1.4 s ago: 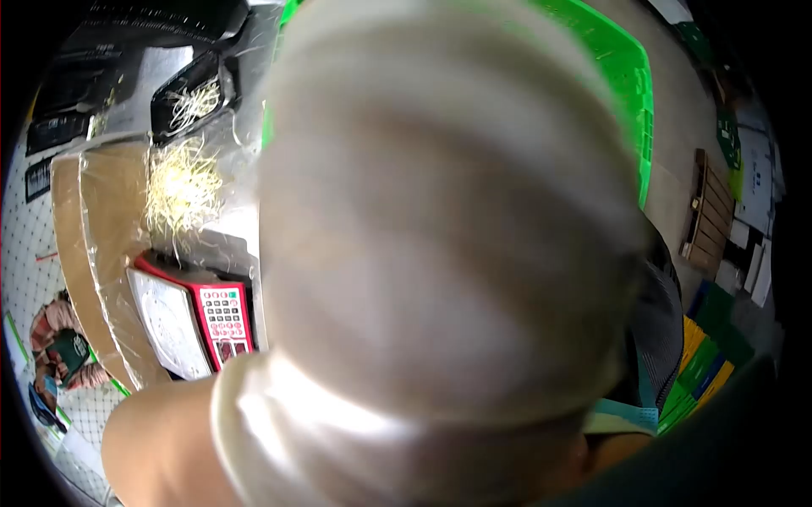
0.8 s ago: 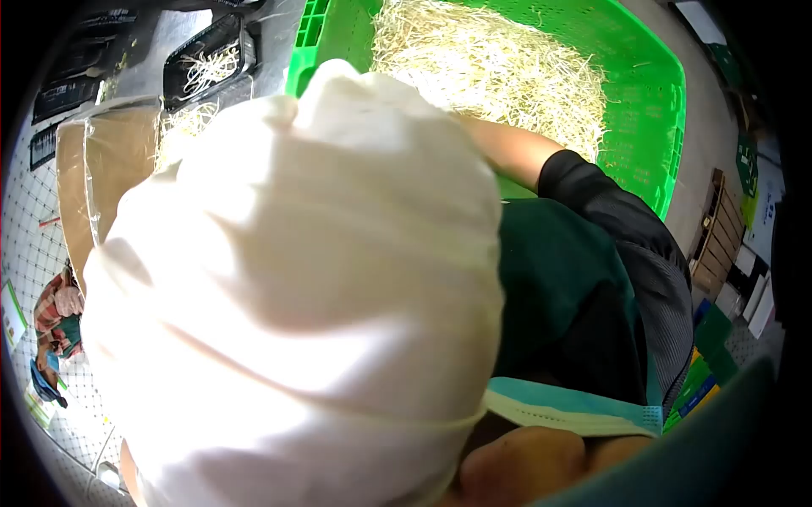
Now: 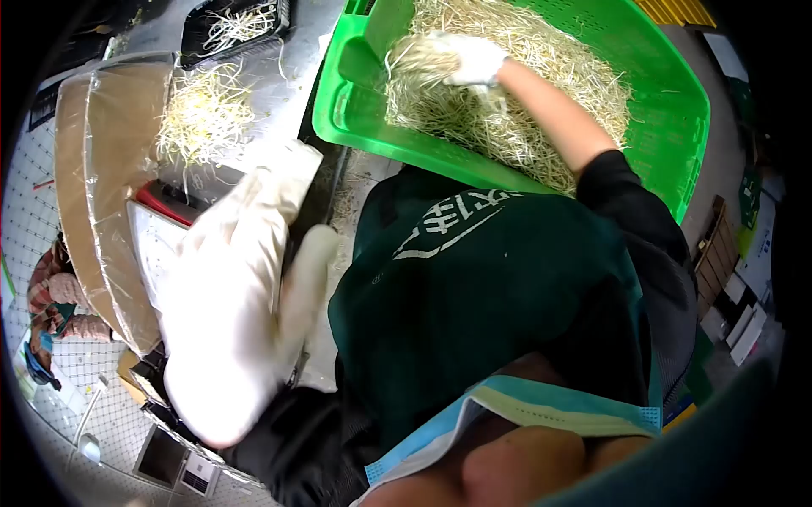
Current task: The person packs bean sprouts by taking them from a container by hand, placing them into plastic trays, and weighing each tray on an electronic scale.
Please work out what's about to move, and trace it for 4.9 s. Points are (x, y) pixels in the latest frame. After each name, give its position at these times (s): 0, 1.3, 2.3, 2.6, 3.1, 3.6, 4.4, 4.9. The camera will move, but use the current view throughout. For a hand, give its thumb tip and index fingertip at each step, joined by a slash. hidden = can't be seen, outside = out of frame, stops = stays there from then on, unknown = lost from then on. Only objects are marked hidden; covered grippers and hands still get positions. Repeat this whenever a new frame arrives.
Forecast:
handful of bean sprouts: (421, 61) (526, 24) (538, 99) (526, 94) (524, 70) (545, 74) (512, 85) hidden
left hand: (302, 227)/(304, 156) (505, 90)/(533, 67) (521, 88)/(543, 49) (511, 88)/(522, 39) (500, 70)/(512, 34) (499, 61)/(519, 28) (473, 136)/(472, 96) (458, 116)/(448, 67)
right hand: (449, 79)/(435, 40) (535, 30)/(525, 10) (534, 68)/(538, 71) (537, 124)/(546, 67) (544, 90)/(543, 50) (588, 101)/(569, 66) (503, 110)/(525, 52) (521, 86)/(516, 43)

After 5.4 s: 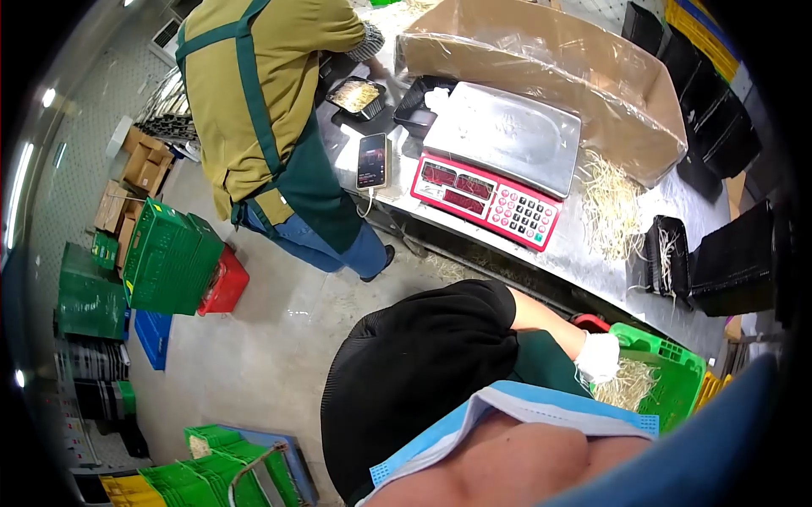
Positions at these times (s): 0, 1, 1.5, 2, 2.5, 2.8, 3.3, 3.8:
left hand: (602, 379)/(593, 370) (600, 395)/(604, 382) stops

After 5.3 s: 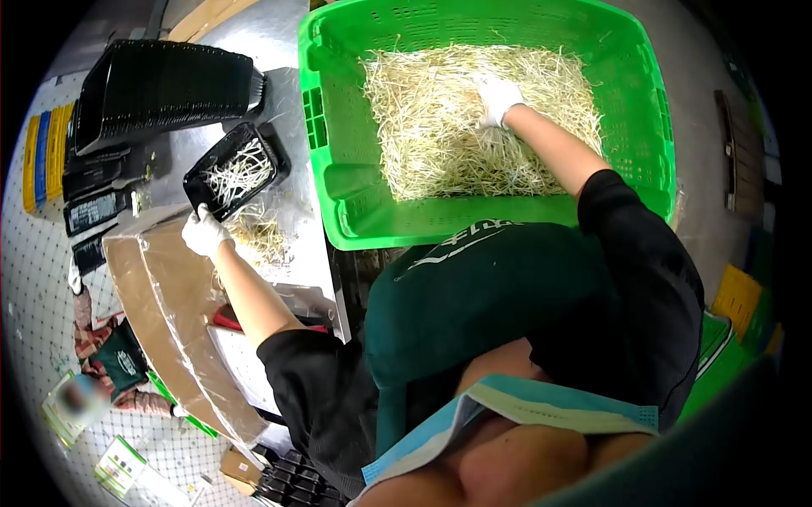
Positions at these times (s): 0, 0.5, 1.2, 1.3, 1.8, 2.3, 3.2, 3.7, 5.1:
black plastic tray: (232, 172) (209, 237) (331, 233) (323, 258) (243, 377) (259, 405) (223, 407) (231, 388) (236, 409)
handful of bean sprouts: (480, 108) (488, 114) (431, 37) (372, 92) (252, 341) (242, 359) (228, 388) (232, 365) (237, 382)
left hand: (201, 204)/(201, 211) (211, 259)/(201, 250) (309, 242)/(254, 225) (297, 255)/(236, 243) (241, 368)/(225, 366) (245, 399)/(236, 411) (248, 394)/(217, 401) (249, 369)/(216, 375) (248, 388)/(224, 394)
right hand: (480, 114)/(476, 83) (490, 120)/(480, 91) (471, 55)/(427, 31) (408, 91)/(345, 86) (228, 360)/(219, 358) (251, 390)/(240, 388) (227, 370)/(199, 381) (237, 344)/(207, 352) (220, 372)/(203, 367)

